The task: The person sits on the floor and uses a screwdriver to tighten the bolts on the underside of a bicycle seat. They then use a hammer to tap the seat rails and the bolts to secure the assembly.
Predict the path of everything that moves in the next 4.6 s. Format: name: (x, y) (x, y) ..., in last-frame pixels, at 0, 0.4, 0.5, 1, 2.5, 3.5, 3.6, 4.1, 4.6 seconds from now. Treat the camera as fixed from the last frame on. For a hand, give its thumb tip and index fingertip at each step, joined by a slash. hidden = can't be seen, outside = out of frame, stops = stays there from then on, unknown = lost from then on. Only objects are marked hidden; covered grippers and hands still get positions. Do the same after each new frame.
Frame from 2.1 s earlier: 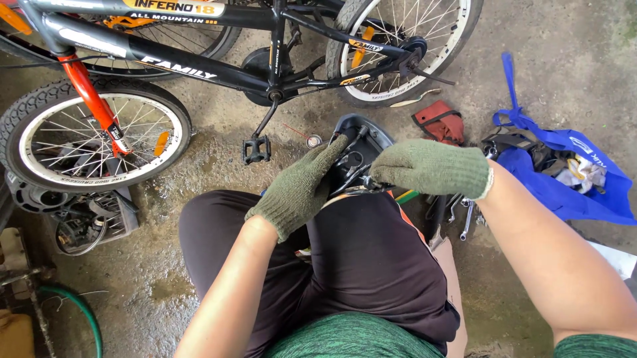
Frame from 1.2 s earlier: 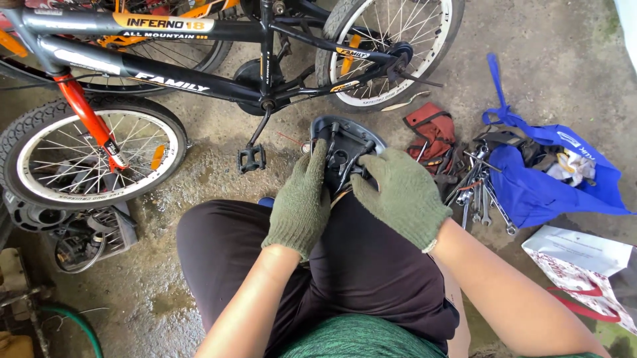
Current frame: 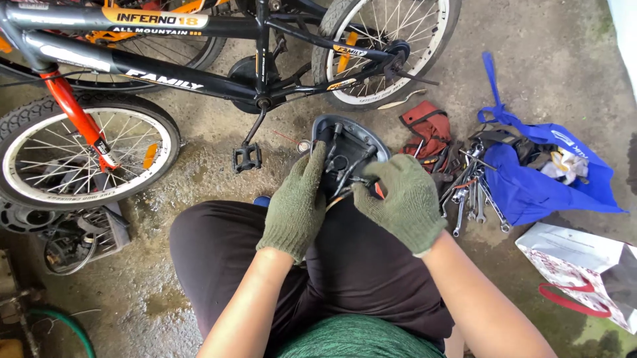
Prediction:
black bicycle seat: (344, 157) (343, 155) (341, 153) (332, 158) (331, 162) stops
small dark screwdriver: (365, 180) (359, 176) (355, 175) (376, 175) (351, 172) (354, 177) (353, 184) hidden hidden
left hand: (332, 198)/(321, 147) (323, 193)/(323, 144) (321, 193)/(322, 145) (313, 185)/(311, 143) (326, 193)/(316, 156) (319, 196)/(316, 152) (317, 194)/(318, 154) (320, 191)/(321, 156) (324, 188)/(321, 160)
right hand: (358, 183)/(367, 169) (362, 179)/(364, 168) (361, 179)/(363, 167) (389, 182)/(389, 171) (360, 168)/(363, 152) (369, 178)/(359, 172) (368, 185)/(359, 179) (353, 203)/(343, 187) (357, 196)/(344, 183)

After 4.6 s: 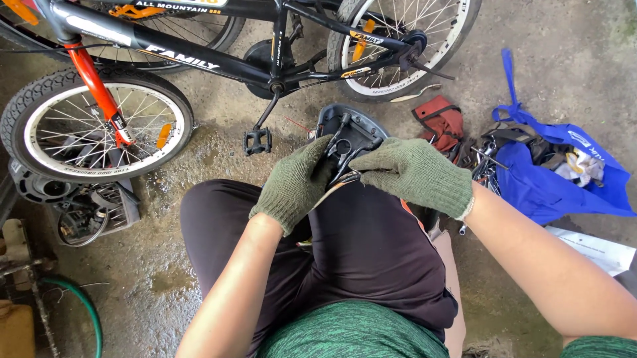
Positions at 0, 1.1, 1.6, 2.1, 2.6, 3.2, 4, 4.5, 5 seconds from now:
black bicycle seat: (343, 147) (340, 144) (345, 144) (299, 151) (282, 161) (299, 152) (248, 147) hidden hidden
left hand: (333, 170)/(332, 142) (327, 164)/(325, 147) (340, 176)/(328, 141) (285, 187)/(269, 142) (284, 189)/(275, 175) (292, 174)/(282, 153) (247, 222)/(249, 192) unknown
right hand: (366, 179)/(353, 165) (355, 176)/(348, 163) (366, 170)/(359, 145) (320, 179)/(321, 169) (323, 183)/(325, 171) (382, 168)/(377, 161) (398, 183)/(402, 184) (427, 202)/(430, 211) (442, 199)/(440, 210)

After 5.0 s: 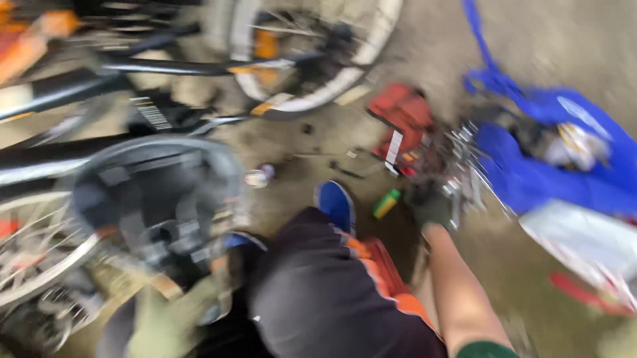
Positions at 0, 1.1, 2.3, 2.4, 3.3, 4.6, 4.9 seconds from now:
black bicycle seat: hidden (209, 319) (229, 307) (231, 305) (242, 296) (270, 250) (263, 261)
ball-peen hammer: (423, 199) outside outside outside outside outside outside
right hand: (421, 186)/(422, 195) outside outside outside outside outside outside

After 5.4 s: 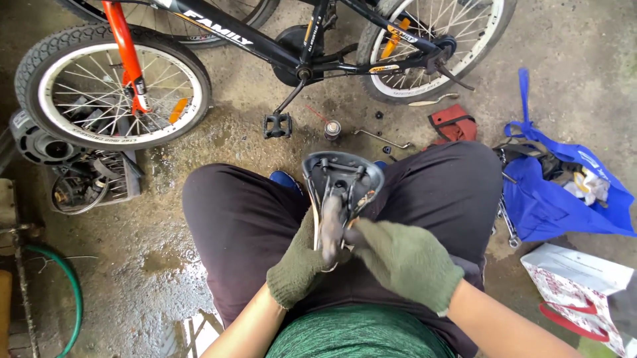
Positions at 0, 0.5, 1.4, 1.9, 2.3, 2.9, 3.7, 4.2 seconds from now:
black bicycle seat: (339, 192) (338, 193) (339, 197) (321, 192) (315, 164) (332, 171) (324, 167) (313, 163)
ball-peen hammer: (360, 242) (361, 253) (379, 149) (368, 156) (406, 202) (405, 205) (393, 197) (405, 204)
left hand: (333, 257)/(328, 199) (333, 231)/(333, 211) (312, 243)/(326, 176) (306, 165)/(307, 141) (323, 129)/(319, 119) (343, 144)/(344, 134) (337, 140)/(338, 129) (302, 123)/(312, 113)
right hand: (360, 256)/(357, 226) (359, 264)/(354, 230) (361, 188)/(370, 148) (360, 182)/(373, 165) (380, 212)/(387, 191) (400, 244)/(407, 208) (400, 235)/(399, 201) (387, 235)/(399, 192)

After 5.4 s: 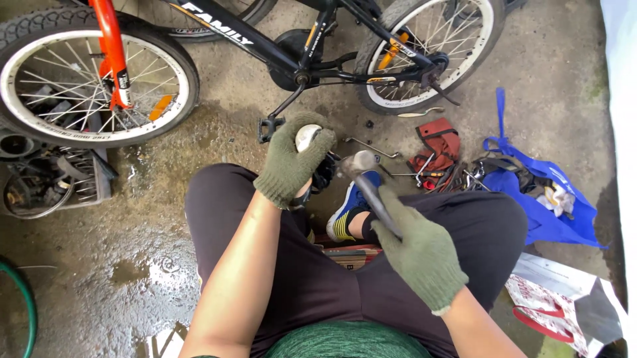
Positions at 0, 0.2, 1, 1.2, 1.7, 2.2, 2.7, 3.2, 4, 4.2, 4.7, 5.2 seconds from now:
ball-peen hammer: (374, 196) (377, 188) (369, 195) (376, 188) (363, 194) (367, 201) (365, 197) (355, 199) (356, 204) (363, 200) (359, 207) (373, 195)
right hand: (380, 228)/(388, 186) (380, 224)/(391, 182) (376, 225)/(382, 186) (375, 222)/(387, 181) (371, 229)/(380, 191) (373, 238)/(381, 202) (372, 234)/(379, 196) (370, 230)/(375, 194) (370, 237)/(374, 201) (376, 237)/(379, 196) (377, 237)/(378, 202) (381, 236)/(383, 193)

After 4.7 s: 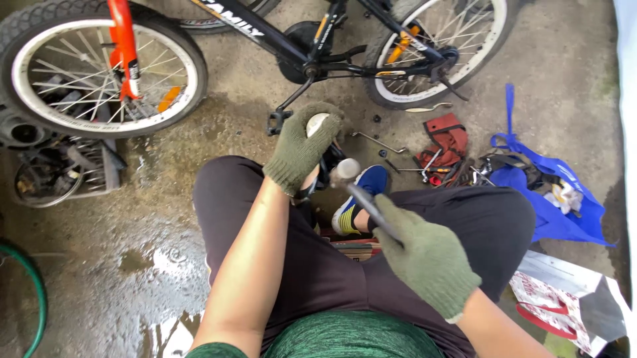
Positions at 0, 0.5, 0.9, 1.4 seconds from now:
ball-peen hammer: (366, 201) (381, 189) (381, 188) (368, 193)

